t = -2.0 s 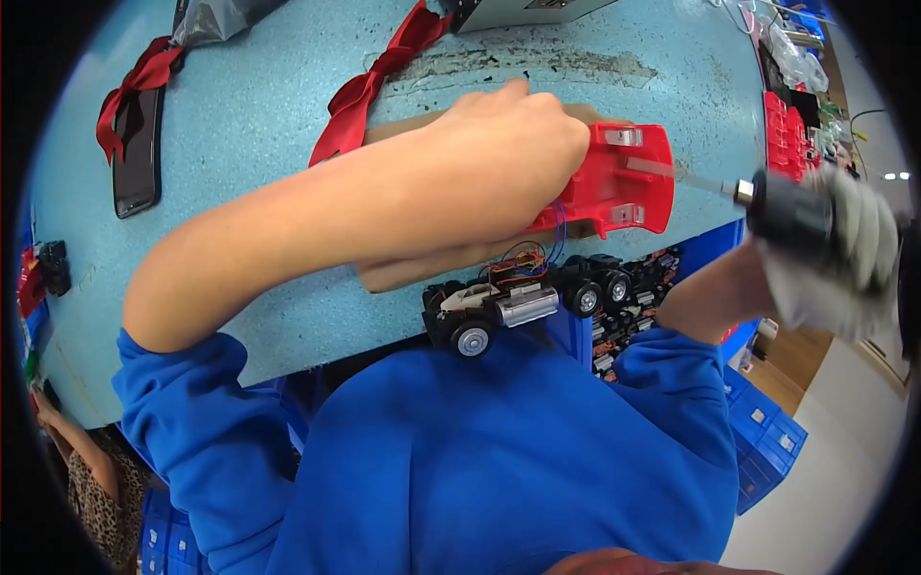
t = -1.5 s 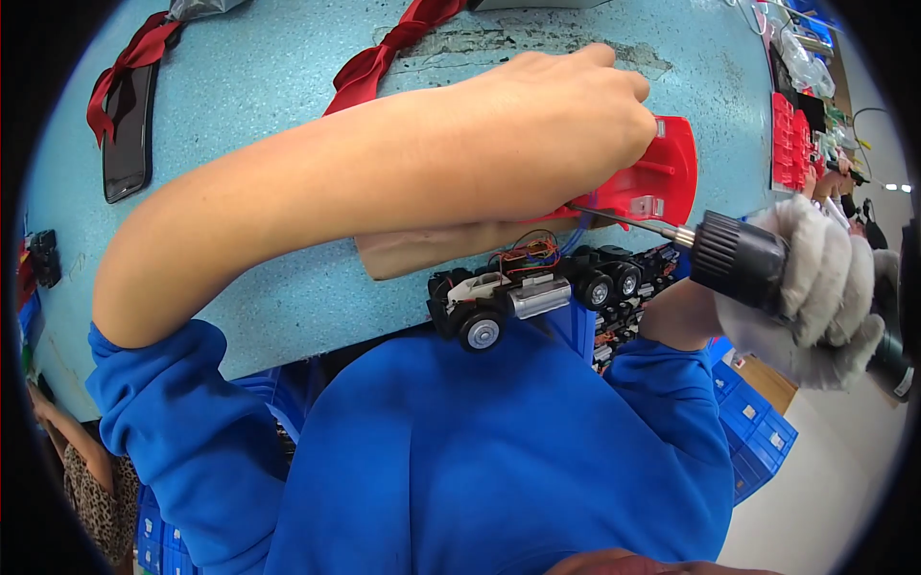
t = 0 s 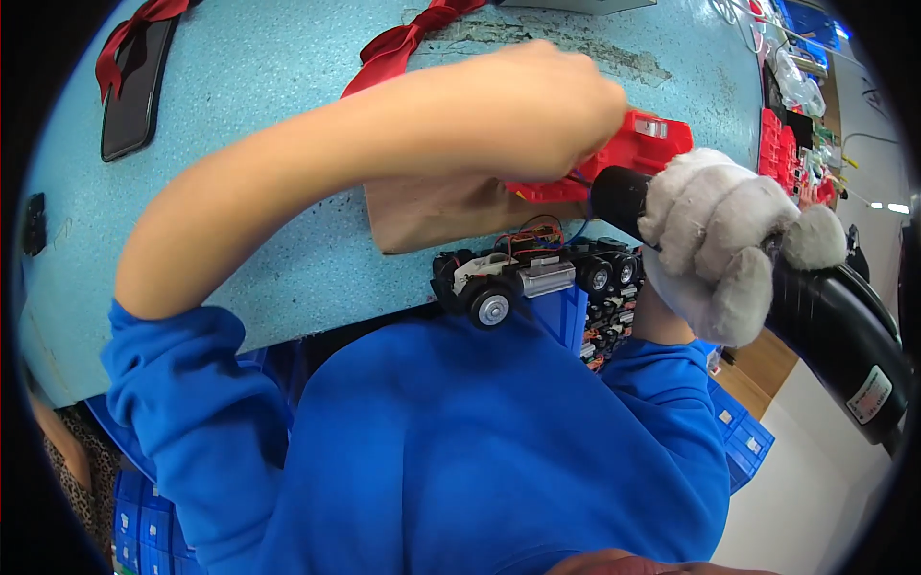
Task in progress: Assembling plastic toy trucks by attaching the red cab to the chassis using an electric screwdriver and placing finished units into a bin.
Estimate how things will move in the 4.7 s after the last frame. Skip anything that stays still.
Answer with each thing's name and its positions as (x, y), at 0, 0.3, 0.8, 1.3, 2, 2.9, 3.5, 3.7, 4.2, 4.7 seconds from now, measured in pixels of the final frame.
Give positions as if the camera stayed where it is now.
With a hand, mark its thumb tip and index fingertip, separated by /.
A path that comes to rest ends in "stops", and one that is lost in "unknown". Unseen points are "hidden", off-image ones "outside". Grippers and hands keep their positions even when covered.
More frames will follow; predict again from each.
black electric screwdriver: (748, 259) (847, 127) (835, 156) (806, 201) (803, 273) (707, 123) (666, 150) stops
red toy truck cab: (612, 158) (617, 144) (610, 164) (603, 171) (593, 157) (638, 190) (360, 319) (160, 251) hidden hidden
black wheeled toy truck chassis: (538, 276) (538, 276) (538, 276) (538, 276) (538, 276) (538, 276) (421, 309) (276, 297) (65, 241) hidden
red toy truck cab: hidden hidden hidden hidden (742, 150) (742, 150) (742, 150) (742, 150) (737, 139) (656, 100)
left hand: (553, 160)/(564, 130) (518, 186)/(553, 93) (516, 196)/(546, 116) (522, 197)/(551, 120) (521, 191)/(546, 111) (559, 187)/(563, 110) (333, 351)/(368, 300) (229, 292)/(225, 253) (72, 246)/(63, 180) (673, 232)/(693, 144)
right hand: (784, 276)/(829, 230) (873, 162)/(866, 154) (872, 141)/(853, 147) (799, 182)/(824, 135) (731, 240)/(823, 223) (688, 106)/(704, 89) (442, 313)/(442, 315) (322, 332)/(290, 351) (750, 156)/(774, 156) (730, 199)/(735, 144)

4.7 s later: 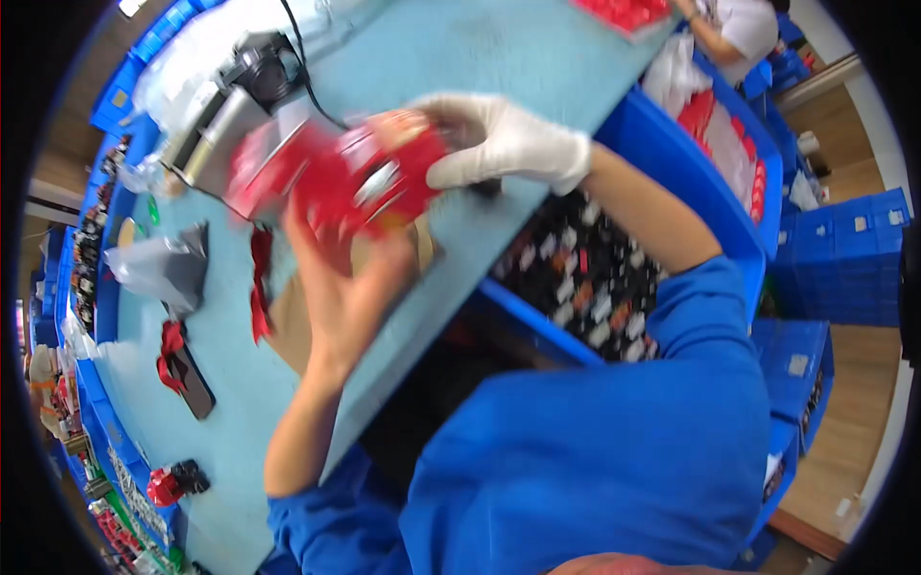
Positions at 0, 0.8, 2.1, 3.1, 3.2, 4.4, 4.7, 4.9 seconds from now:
black electric screwdriver: (482, 184) (482, 184) (482, 184) (252, 40) (238, 52) (261, 243) (265, 256) (263, 265)
red toy truck cab: (343, 175) (333, 249) (323, 265) (336, 246) (339, 246) (361, 239) (365, 237) (355, 243)
left hand: (388, 245)/(332, 195) (354, 306)/(286, 247) (246, 315)/(242, 306) (333, 286)/(320, 265) (333, 284)/(322, 265) (343, 264)/(341, 258) (354, 265)/(354, 244) (348, 266)/(343, 260)
right hand: (441, 141)/(415, 100) (586, 184)/(623, 171) (460, 296)/(445, 247) outside outside/(250, 9) (277, 185)/(207, 154) (288, 208)/(243, 160) (280, 223)/(263, 180)

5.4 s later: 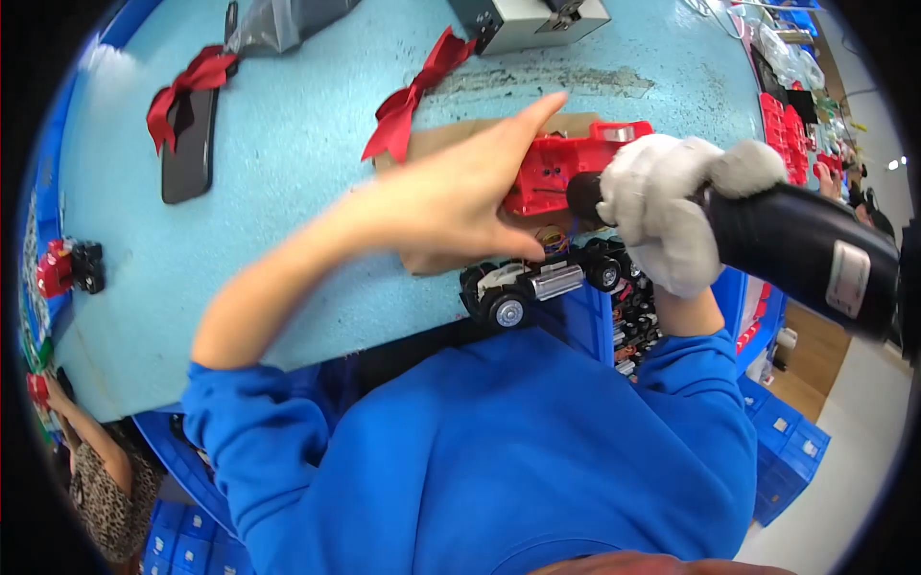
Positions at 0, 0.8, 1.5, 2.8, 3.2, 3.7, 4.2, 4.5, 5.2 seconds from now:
black electric screwdriver: (719, 223) (795, 135) (707, 122) (643, 149) stops
red toy truck cab: (576, 170) (589, 175) (551, 169) (491, 192) (262, 295) (94, 279) (95, 261) stops
black wheeled toy truck chassis: (550, 280) (550, 280) (550, 280) (550, 280) (386, 319) (175, 283) (148, 259) stops
red toy truck cab: hidden hidden hidden (765, 193) (765, 193) (765, 193) (698, 175) (610, 161) (589, 172)
left hand: (538, 225)/(587, 134) (532, 217)/(531, 131) (530, 212)/(514, 128) (467, 237)/(474, 179) (335, 361)/(352, 325) (169, 287)/(174, 233) (608, 250)/(709, 227) (614, 237)/(706, 202) (695, 503)/(701, 468)
right hand: (674, 195)/(692, 202) (859, 134)/(836, 135) (661, 98)/(687, 80) (618, 242)/(630, 207) (393, 353)/(373, 377) (726, 167)/(738, 149) (732, 188)/(763, 182) (729, 309)/(752, 279) (641, 380)/(648, 381)

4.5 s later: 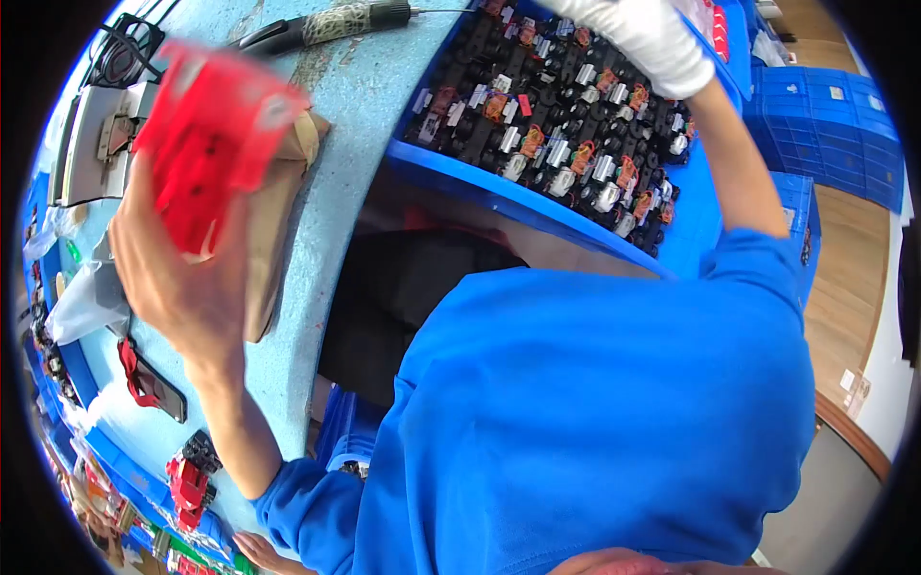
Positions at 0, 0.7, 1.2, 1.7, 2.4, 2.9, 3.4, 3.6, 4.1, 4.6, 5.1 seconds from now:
black electric screwdriver: (324, 26) (324, 26) (324, 26) (324, 26) (324, 26) outside hidden hidden hidden hidden (91, 186)
red toy truck cab: (213, 144) (191, 196) (191, 196) (191, 196) (191, 196) (187, 191) (238, 152) (229, 144) (239, 146) (225, 148) (226, 146)
black wheeled toy truck chassis: hidden hidden (669, 95) outside (259, 273) (296, 244) stops
left hand: (251, 189)/(157, 134) (264, 567)/(252, 509) (320, 533)/(213, 464) (288, 295)/(190, 272) (146, 292)/(139, 290) (182, 220)/(175, 203) (242, 225)/(233, 206) (239, 223)/(229, 208) (238, 229)/(234, 208) (221, 202)/(220, 188) (230, 207)/(228, 183)
right hand: (526, 8)/outside (640, 159)/(652, 153) (718, 88)/(709, 93) outside (389, 45)/(355, 87) outside unknown

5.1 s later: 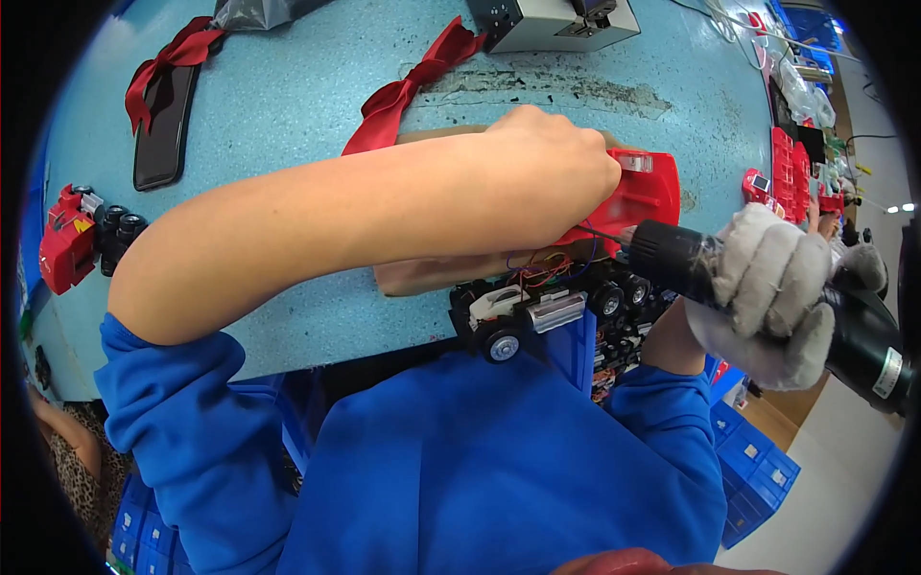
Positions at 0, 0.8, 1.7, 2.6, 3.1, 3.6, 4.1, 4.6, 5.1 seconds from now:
black electric screwdriver: (770, 295) (741, 278) (736, 325) (743, 33) outside (805, 109) (725, 1) (799, 239) (775, 226)
red toy truck cab: (619, 201) (614, 195) (599, 189) (594, 198) (598, 203) (598, 198) (588, 205) (598, 203) (589, 203)
left hand: (547, 205)/(562, 188) (547, 201)/(552, 182) (533, 229)/(575, 178) (519, 233)/(536, 158) (518, 233)/(541, 161) (519, 240)/(540, 167) (512, 236)/(532, 161) (521, 227)/(546, 159) (520, 230)/(541, 162)
right hand: (813, 347)/(875, 263) (780, 325)/(863, 229) (699, 323)/(801, 237) outside unknown

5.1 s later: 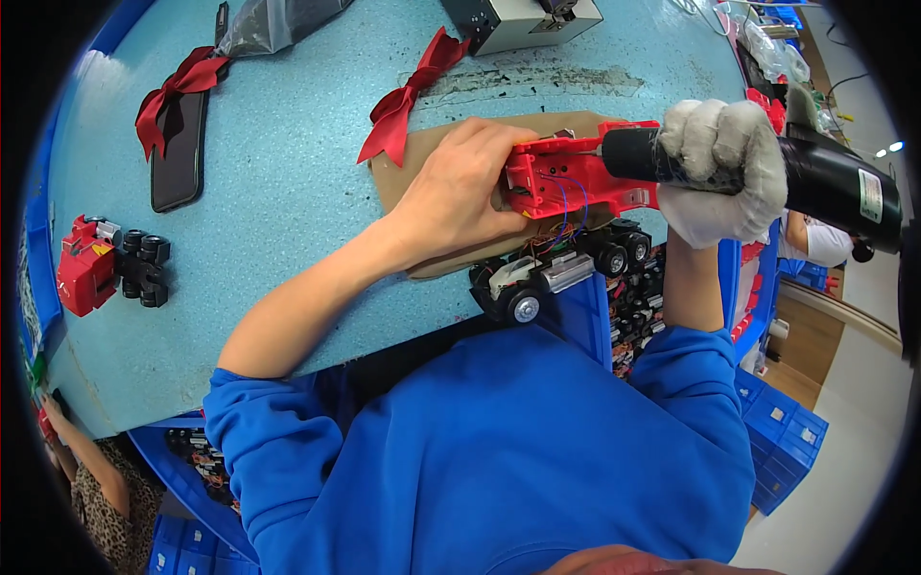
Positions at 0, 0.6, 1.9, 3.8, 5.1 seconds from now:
black electric screwdriver: (748, 165) (706, 150) (818, 133) (651, 174) (651, 174)
red toy truck cab: (581, 175) (548, 169) (607, 216) (77, 286) (137, 380)
black wheeled toy truck chassis: (561, 270) (561, 270) (561, 270) (115, 309) (216, 428)
red toy truck cab: hidden hidden hidden (761, 182) (679, 229)
left hand: (524, 209)/(534, 145) (518, 204)/(534, 136) (533, 198)/(529, 125) (111, 324)/(115, 275) (504, 217)/(552, 120)
right hand: (773, 150)/(733, 161) (696, 109)/(750, 88) (781, 91)/(794, 84) (746, 174)/(769, 173) (632, 203)/(657, 231)

